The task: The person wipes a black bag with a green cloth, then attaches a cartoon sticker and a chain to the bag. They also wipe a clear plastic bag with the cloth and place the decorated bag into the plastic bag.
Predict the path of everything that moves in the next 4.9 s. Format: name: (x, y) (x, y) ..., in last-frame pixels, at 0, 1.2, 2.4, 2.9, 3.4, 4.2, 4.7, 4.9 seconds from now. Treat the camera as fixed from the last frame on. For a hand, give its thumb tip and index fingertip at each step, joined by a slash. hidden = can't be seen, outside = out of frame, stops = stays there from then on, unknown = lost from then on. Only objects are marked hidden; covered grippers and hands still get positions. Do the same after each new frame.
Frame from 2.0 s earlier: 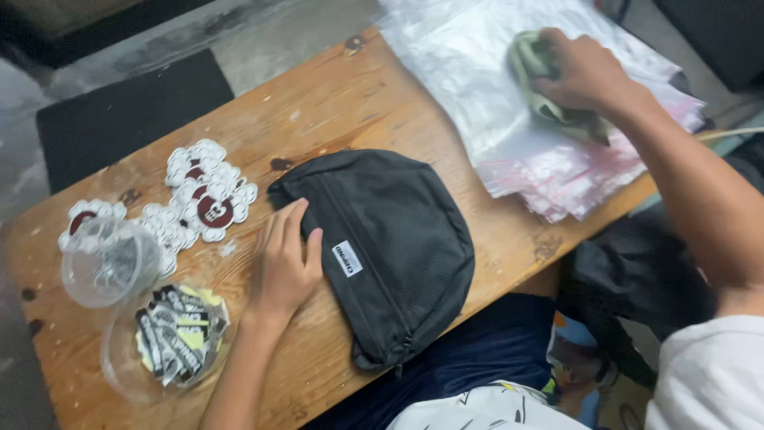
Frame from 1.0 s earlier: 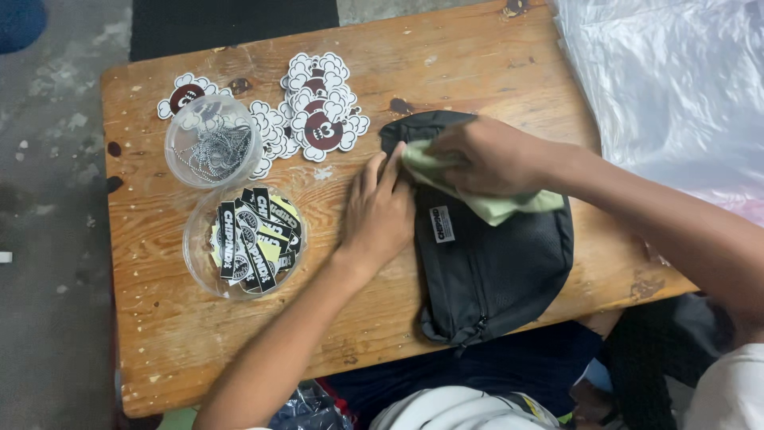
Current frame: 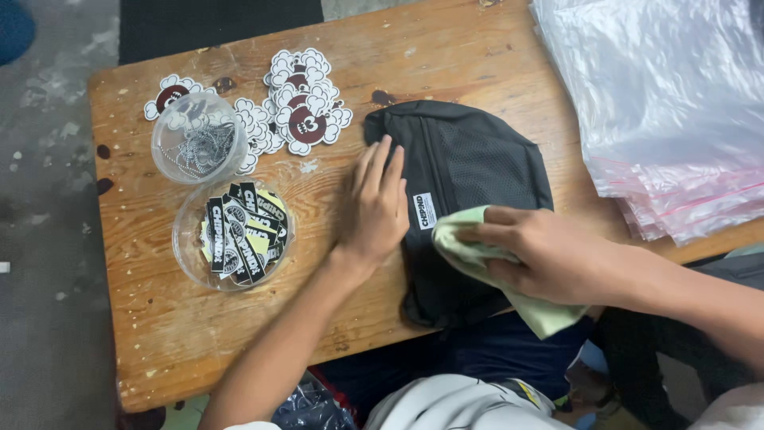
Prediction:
black zippered bag: (468, 205) (475, 216) (479, 220) (482, 218) (484, 219) stops
green cloth: (507, 269) (519, 163) (536, 135) (532, 128) (552, 150) (540, 151) (606, 145) (584, 179)
left hand: (401, 179)/(401, 147) (446, 214)/(460, 185) (480, 189)/(468, 173) (483, 181)/(484, 134) (485, 175)/(484, 160) (482, 169)/(480, 166) (486, 171)/(488, 146) (485, 174)/(492, 132)
right hand: (488, 267)/(467, 243) (488, 128)/(483, 128) (500, 107)/(516, 104) (506, 95)/(502, 74) (492, 132)/(492, 140) (480, 137)/(494, 138) (573, 136)/(605, 141) (547, 145)/(567, 167)

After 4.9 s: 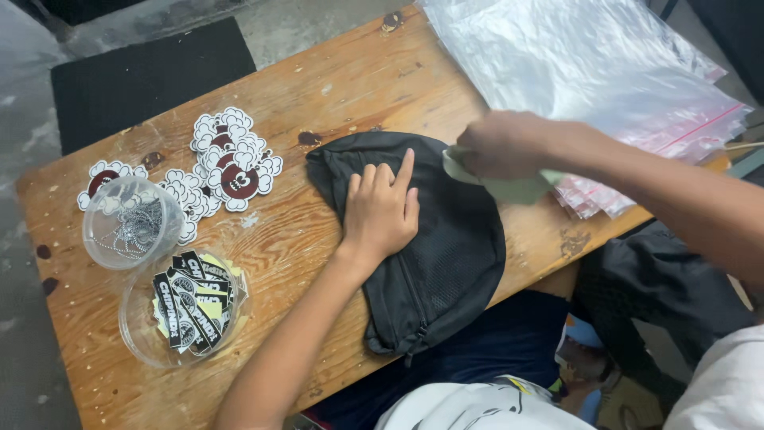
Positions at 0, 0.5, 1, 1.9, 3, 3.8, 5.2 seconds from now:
black zippered bag: (423, 241) (424, 243) (425, 237) (418, 228) (416, 231) (413, 233) (407, 233)
green cloth: (504, 179) (594, 290) (569, 235) (569, 304) (472, 281) (439, 263) (486, 250)
left hand: (415, 192)/(411, 152) (469, 194)/(452, 199) (486, 191)/(470, 210) (514, 253)/(480, 235) (388, 247)/(378, 215) (355, 237)/(341, 209) (397, 266)/(383, 227)
right hand: (462, 154)/(487, 171) (566, 256)/(588, 255) (554, 194)/(568, 193) (560, 281)/(541, 260) (444, 270)/(418, 256) (382, 264)/(363, 243) (475, 226)/(472, 202)

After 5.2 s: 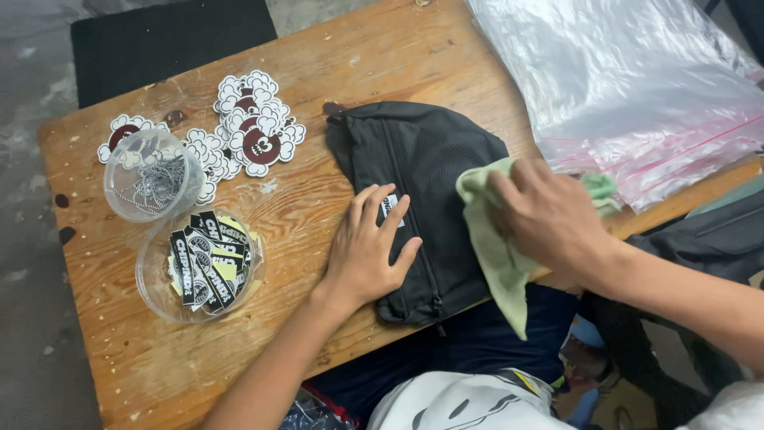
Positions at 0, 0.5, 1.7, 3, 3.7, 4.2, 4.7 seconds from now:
green cloth: (507, 233) (449, 170) (528, 217) (406, 89) (436, 279) (438, 233) (469, 188)
left hand: (417, 241)/(406, 201) (417, 241)/(408, 202) (421, 240)/(409, 203) (381, 211)/(359, 232) (376, 214)/(370, 196) (397, 227)/(390, 207) (401, 227)/(396, 207)
right hand: (498, 209)/(499, 184) (407, 135)/(398, 107) (509, 250)/(485, 221) (410, 96)/(403, 64) (458, 304)/(440, 292) (439, 258)/(421, 241) (467, 193)/(453, 183)

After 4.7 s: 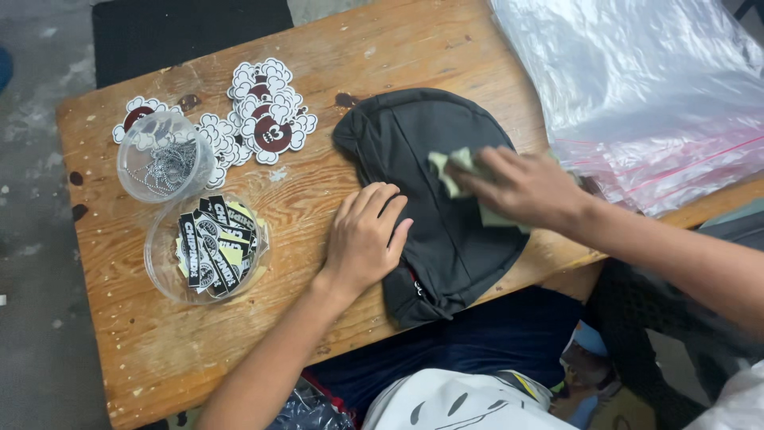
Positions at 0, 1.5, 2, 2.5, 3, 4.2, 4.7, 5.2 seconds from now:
green cloth: (480, 185) (514, 220) (457, 237) (474, 124) (419, 295) (537, 225) (438, 264) (413, 239)
left hand: (409, 221)/(405, 201) (399, 224)/(432, 205) (397, 228)/(430, 206) (402, 222)/(414, 184) (375, 205)/(381, 171) (425, 236)/(398, 181) (404, 216)/(396, 182) (307, 189)/(336, 164)
right hand: (477, 190)/(464, 179) (515, 232)/(504, 192) (463, 265)/(440, 235) (486, 130)/(481, 105) (417, 302)/(406, 282) (537, 235)/(539, 212) (432, 276)/(426, 245) (387, 233)/(395, 202)

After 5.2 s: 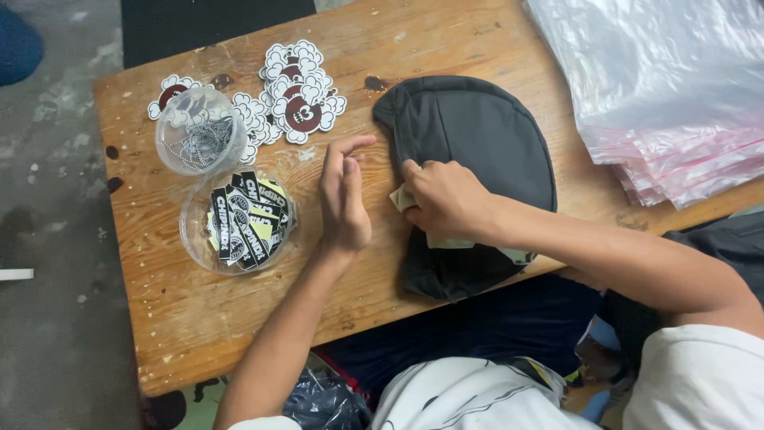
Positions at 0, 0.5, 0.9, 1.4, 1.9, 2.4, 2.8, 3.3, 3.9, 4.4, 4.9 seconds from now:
black zippered bag: (470, 185) (496, 160) (472, 176) (435, 192) (432, 191) (428, 191) (438, 191) (432, 191) (428, 187) stops
green cloth: (436, 222) (533, 128) (514, 127) (666, 101) (644, 63) stops
left hand: (345, 160)/(371, 139) (385, 198)/(380, 164) (416, 204)/(415, 168) (451, 214)/(461, 188) (484, 189)/(518, 170) (482, 165)/(508, 172) (496, 171)/(518, 185) (500, 181)/(507, 181) (499, 179)/(511, 180) (528, 245)/(541, 223) (522, 249)/(525, 234)
right hand: (411, 215)/(420, 184) (498, 128)/(498, 109) (498, 139)/(503, 122) (763, 14)/outside (619, 104)/(629, 89) (508, 183)/(496, 178) (501, 222)/(502, 228) (531, 237)/(524, 213) (526, 237)/(526, 227) (540, 223)/(551, 218) (542, 210)/(549, 209)

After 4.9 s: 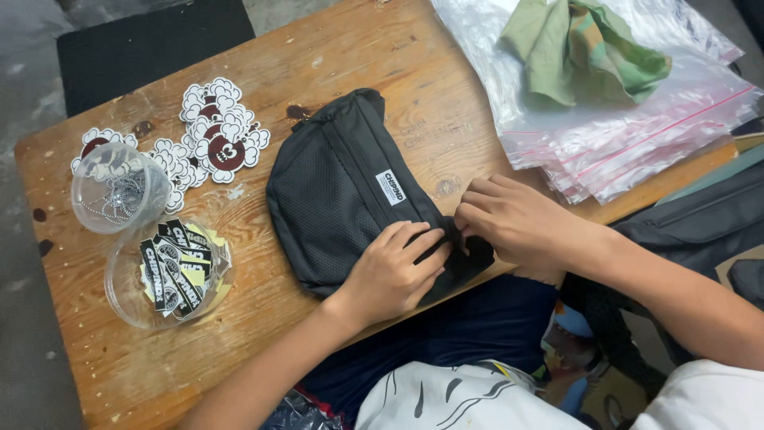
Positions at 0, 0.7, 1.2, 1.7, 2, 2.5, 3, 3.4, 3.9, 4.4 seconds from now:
cartoon skull-and-bones sticker tag: (227, 153) (227, 153) (227, 153) (227, 153) (227, 153) (227, 153) (226, 149) (204, 188) (385, 202) (382, 223)
small metal ball chain: hidden hidden hidden hidden (40, 189) hidden hidden hidden (479, 132) (437, 180)
left hand: (445, 268)/(449, 251) (390, 286)/(399, 260) (115, 294)/(111, 273) (62, 261)/(60, 247) (37, 268)/(40, 254) (71, 256)/(79, 239) (142, 235)/(147, 220) (179, 198)/(79, 163) (375, 176)/(381, 179) (377, 203)/(383, 205)
right hand: (463, 225)/(468, 224) (435, 203)/(434, 192) (157, 198)/(164, 203) (126, 171)/(144, 176) (42, 171)/(62, 172) (138, 108)/(116, 106) (226, 177)/(227, 120) (232, 173)/(234, 161) (452, 150)/(440, 119) (447, 165)/(422, 173)

